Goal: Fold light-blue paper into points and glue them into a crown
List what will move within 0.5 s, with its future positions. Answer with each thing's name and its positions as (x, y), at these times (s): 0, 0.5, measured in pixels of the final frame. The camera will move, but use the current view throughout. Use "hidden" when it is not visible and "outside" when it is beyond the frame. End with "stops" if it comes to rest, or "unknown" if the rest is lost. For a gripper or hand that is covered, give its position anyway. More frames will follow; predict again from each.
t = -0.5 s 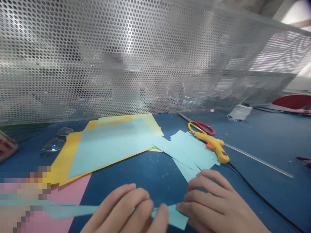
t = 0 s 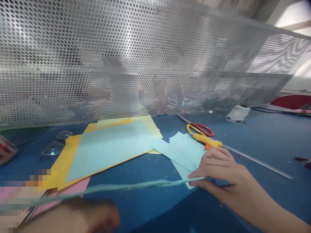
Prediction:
light-blue folded paper crown strip: (109, 188) (120, 153)

